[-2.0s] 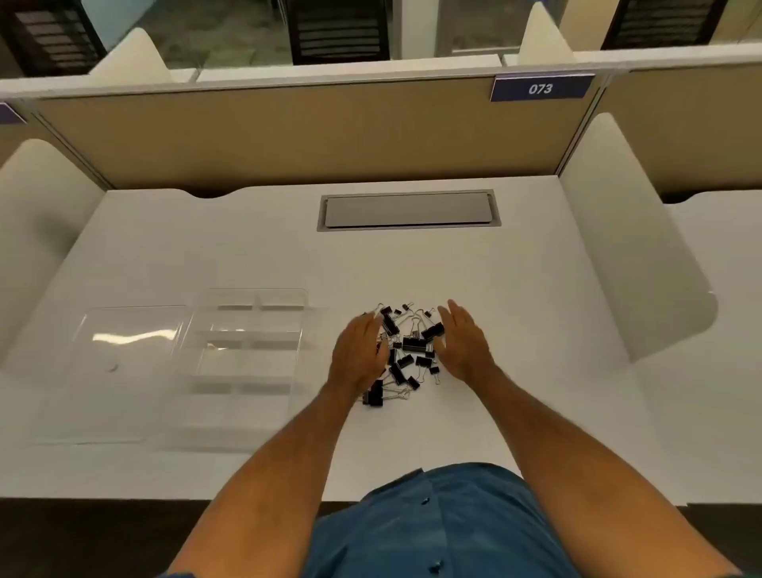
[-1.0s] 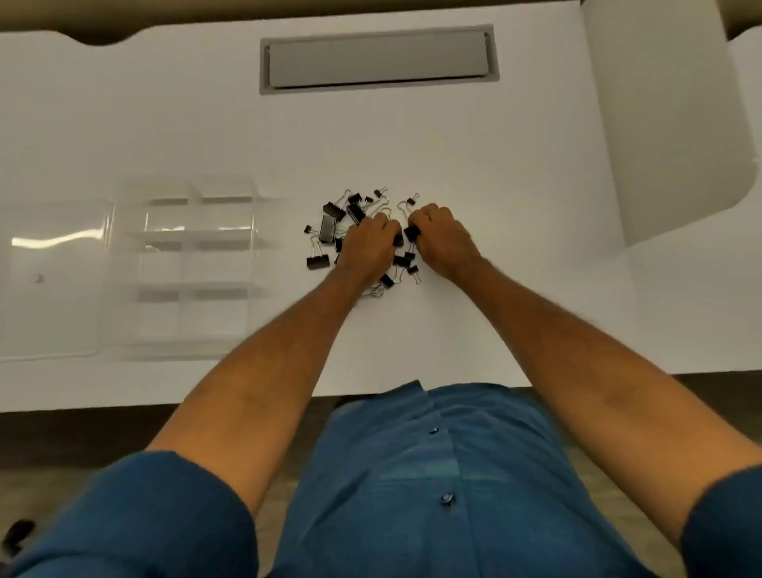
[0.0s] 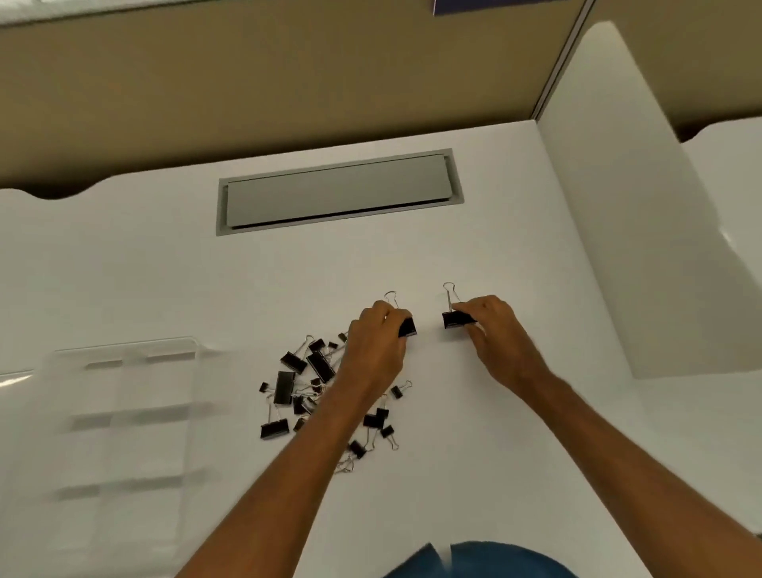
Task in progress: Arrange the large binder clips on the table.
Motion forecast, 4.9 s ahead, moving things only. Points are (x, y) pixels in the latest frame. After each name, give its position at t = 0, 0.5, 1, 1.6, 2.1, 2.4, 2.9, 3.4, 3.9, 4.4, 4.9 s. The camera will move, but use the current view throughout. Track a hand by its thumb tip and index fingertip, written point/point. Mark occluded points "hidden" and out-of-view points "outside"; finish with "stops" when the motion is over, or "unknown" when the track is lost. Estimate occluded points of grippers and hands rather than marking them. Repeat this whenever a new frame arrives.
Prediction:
large black binder clip: (406, 327) (432, 296) (432, 297) (423, 299) stops
large black binder clip: (457, 318) (455, 298) stops
large black binder clip: (285, 387) (285, 387) (285, 387) (285, 387) (285, 387) (285, 387) (286, 386) (288, 388) (265, 418) (264, 495) (259, 493)
large black binder clip: (320, 366) (320, 366) (320, 366) (320, 366) (320, 366) (320, 366) (320, 366) (340, 375) hidden hidden hidden
left hand: (397, 340)/(405, 317) (423, 304)/(431, 291) (424, 307)/(429, 288) (422, 323)/(422, 290) (326, 408)/(328, 389) (269, 414)/(271, 394) (281, 407)/(282, 369) (285, 399)/(281, 372) (276, 433)/(259, 409) (282, 500)/(259, 479) (282, 485)/(265, 455)
right hand: (475, 326)/(459, 308) (463, 305)/(455, 290) (457, 304)/(454, 286) (459, 315)/(468, 282) (389, 391)/(382, 364) (319, 399)/(314, 365) (318, 378)/(321, 349) (333, 380)/(329, 358) (314, 481)/(306, 459) (293, 500)/(300, 465) (318, 500)/(308, 459)

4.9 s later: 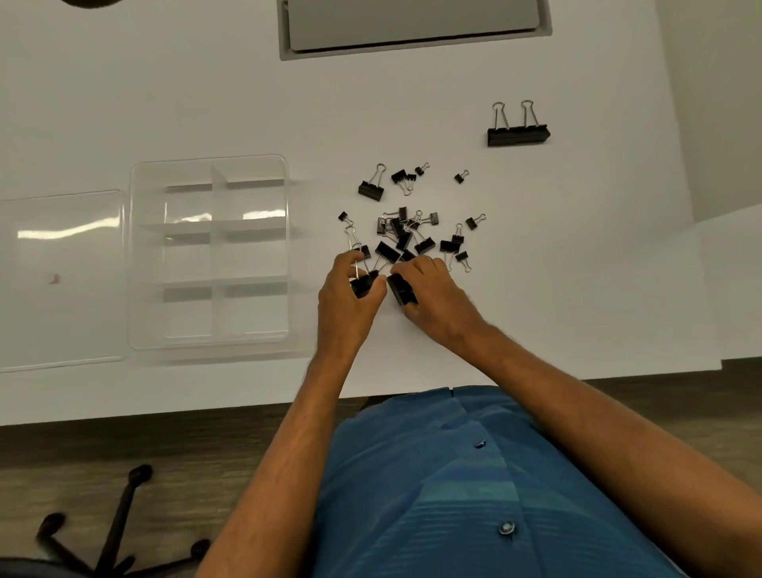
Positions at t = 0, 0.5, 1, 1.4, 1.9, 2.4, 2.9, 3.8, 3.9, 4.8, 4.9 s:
large black binder clip: (363, 284) (473, 219) (577, 136) (574, 128) (569, 132) (569, 132) (567, 131) (561, 134) stops
large black binder clip: hidden (561, 220) (610, 156) (607, 133) (603, 125) (631, 130) (618, 133) stops
large black binder clip: (400, 288) (544, 219) (599, 160) (595, 140) (591, 131) (601, 130) (594, 132) stops
left hand: (386, 276)/(367, 254) (492, 223)/(483, 206) (587, 142)/(593, 119) (576, 127)/(582, 116) (574, 137)/(574, 118) (573, 136)/(576, 120) (573, 139)/(576, 121) (534, 150)/(532, 119) (532, 148)/(531, 120) (533, 148)/(526, 119) (528, 147)/(521, 118)
right hand: (406, 301)/(398, 267) (552, 242)/(547, 201) (626, 173)/(603, 147) (625, 151)/(597, 131) (621, 138)/(591, 108) (639, 145)/(625, 113) (611, 144)/(607, 124) stops

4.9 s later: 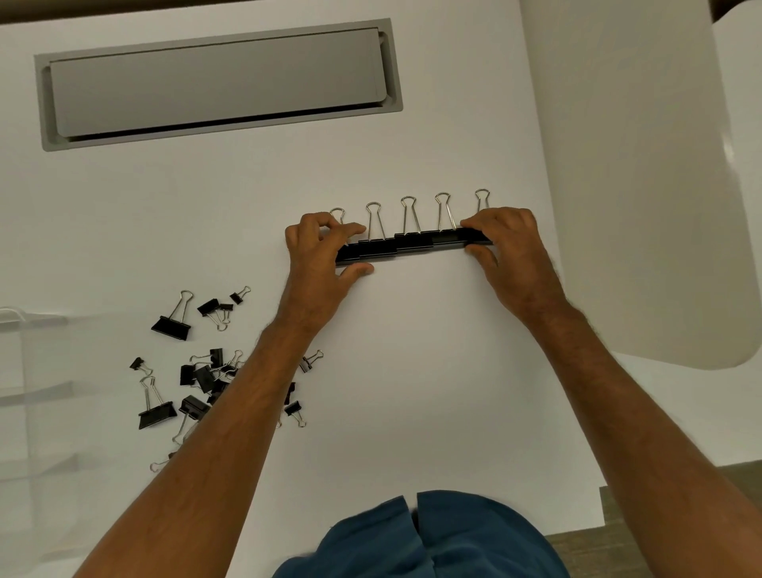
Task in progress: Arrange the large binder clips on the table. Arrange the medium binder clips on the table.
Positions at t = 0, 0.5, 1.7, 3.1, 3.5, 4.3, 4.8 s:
medium black binder clip: (156, 415) (156, 415) (156, 415) (165, 413) (191, 405) (363, 315) (361, 310)
medium black binder clip: (194, 408) (194, 408) hidden (197, 418) (292, 383) (417, 317) (397, 307)
left hand: (370, 263)/(358, 227) (364, 261)/(354, 237) (215, 437)/(211, 414) (159, 429)/(161, 407) (197, 414)/(197, 388) (359, 324)/(366, 305) (361, 322)/(365, 298)
right hand: (472, 247)/(469, 224) (474, 246)/(466, 226) (321, 394)/(320, 361) (218, 422)/(179, 410) (292, 403)/(293, 370) (394, 332)/(417, 300) (386, 322)/(395, 298)

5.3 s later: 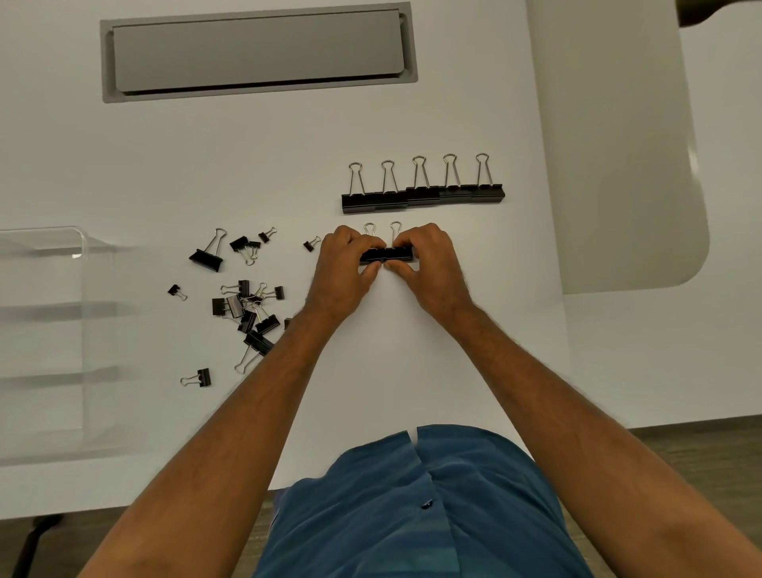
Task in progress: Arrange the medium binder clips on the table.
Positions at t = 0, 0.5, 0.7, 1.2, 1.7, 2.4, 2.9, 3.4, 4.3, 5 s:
medium black binder clip: (206, 259) (206, 259) (206, 259) (206, 259) (206, 259) (199, 260) (176, 301) (232, 300) (441, 250) (434, 253)
medium black binder clip: (258, 342) (258, 342) (258, 342) (258, 342) (258, 342) (257, 343) (261, 343) (322, 327) (478, 253) (465, 252)
left hand: (377, 262)/(378, 242) (379, 263)/(376, 240) (374, 273)/(369, 234) (269, 299)/(273, 283) (183, 284)/(177, 260) (201, 275)/(181, 256) (185, 310)/(174, 290) (236, 282)/(240, 302) (441, 252)/(435, 249) (392, 265)/(382, 237)
right hand: (387, 264)/(398, 249) (387, 263)/(402, 240) (388, 273)/(408, 238) (349, 306)/(347, 278) (276, 340)/(267, 305) (278, 357)/(246, 331) (274, 356)/(251, 335) (324, 342)/(327, 314) (468, 267)/(484, 249) (454, 264)/(460, 241)

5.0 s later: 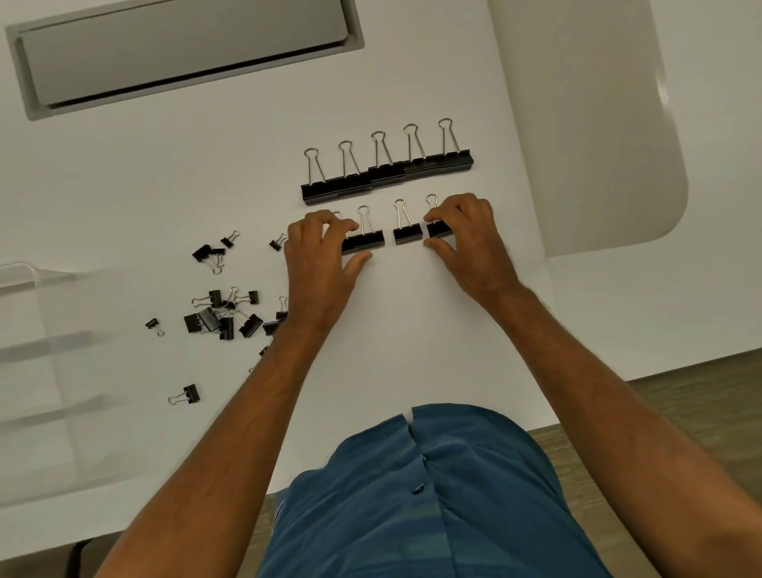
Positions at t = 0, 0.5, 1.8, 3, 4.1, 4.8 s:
smaller black binder clip: hidden hidden hidden (218, 327) (219, 332) (354, 315)
smaller black binder clip: hidden hidden (238, 333) (233, 338) (292, 330) (378, 297)
smaller black binder clip: hidden hidden hidden hidden (313, 338) (397, 306)
left hand: (364, 253)/(349, 225) (356, 254)/(349, 232) (303, 306)/(306, 292) (200, 334)/(202, 310) (227, 340)/(214, 321) (361, 324)/(342, 308)
right hand: (429, 242)/(432, 217) (420, 241)/(421, 222) (383, 283)/(379, 257) (227, 348)/(232, 316) (302, 344)/(303, 316) (379, 312)/(394, 292)

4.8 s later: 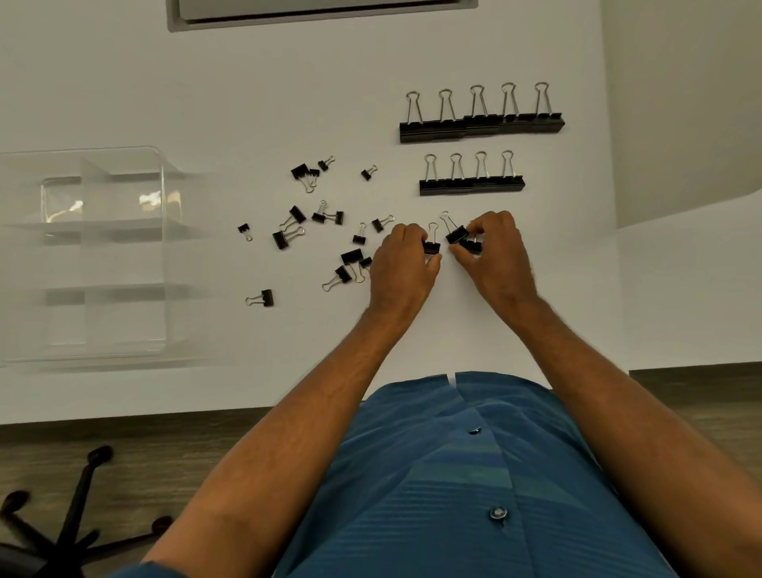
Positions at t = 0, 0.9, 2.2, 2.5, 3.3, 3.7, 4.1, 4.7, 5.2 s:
smaller black binder clip: (431, 248) (421, 245) (422, 246) (424, 247) (443, 243) (449, 242) stops
smaller black binder clip: (456, 235) (443, 230) (443, 230) (443, 230) (460, 233) (468, 235) stops
smaller black binder clip: (473, 245) (488, 240) (478, 242) (478, 242) hidden hidden hidden (504, 242) (493, 236)
smaller black binder clip: (351, 256) (351, 256) hidden hidden (422, 247) (430, 246) (433, 245) (430, 239) (430, 238)
left hand: (438, 255)/(422, 239) (418, 255)/(413, 239) (394, 261)/(418, 218) (394, 262)/(421, 211) (416, 253)/(422, 246) (434, 259)/(427, 231) (440, 253)/(436, 240) (436, 247)/(436, 234) (440, 245)/(438, 230)
right hand: (454, 250)/(471, 233) (469, 246)/(485, 229) (471, 254)/(476, 227) (465, 250)/(474, 219) (454, 249)/(452, 233) (467, 249)/(469, 225) (474, 242)/(468, 228) (512, 255)/(511, 233) (483, 243)/(486, 224)

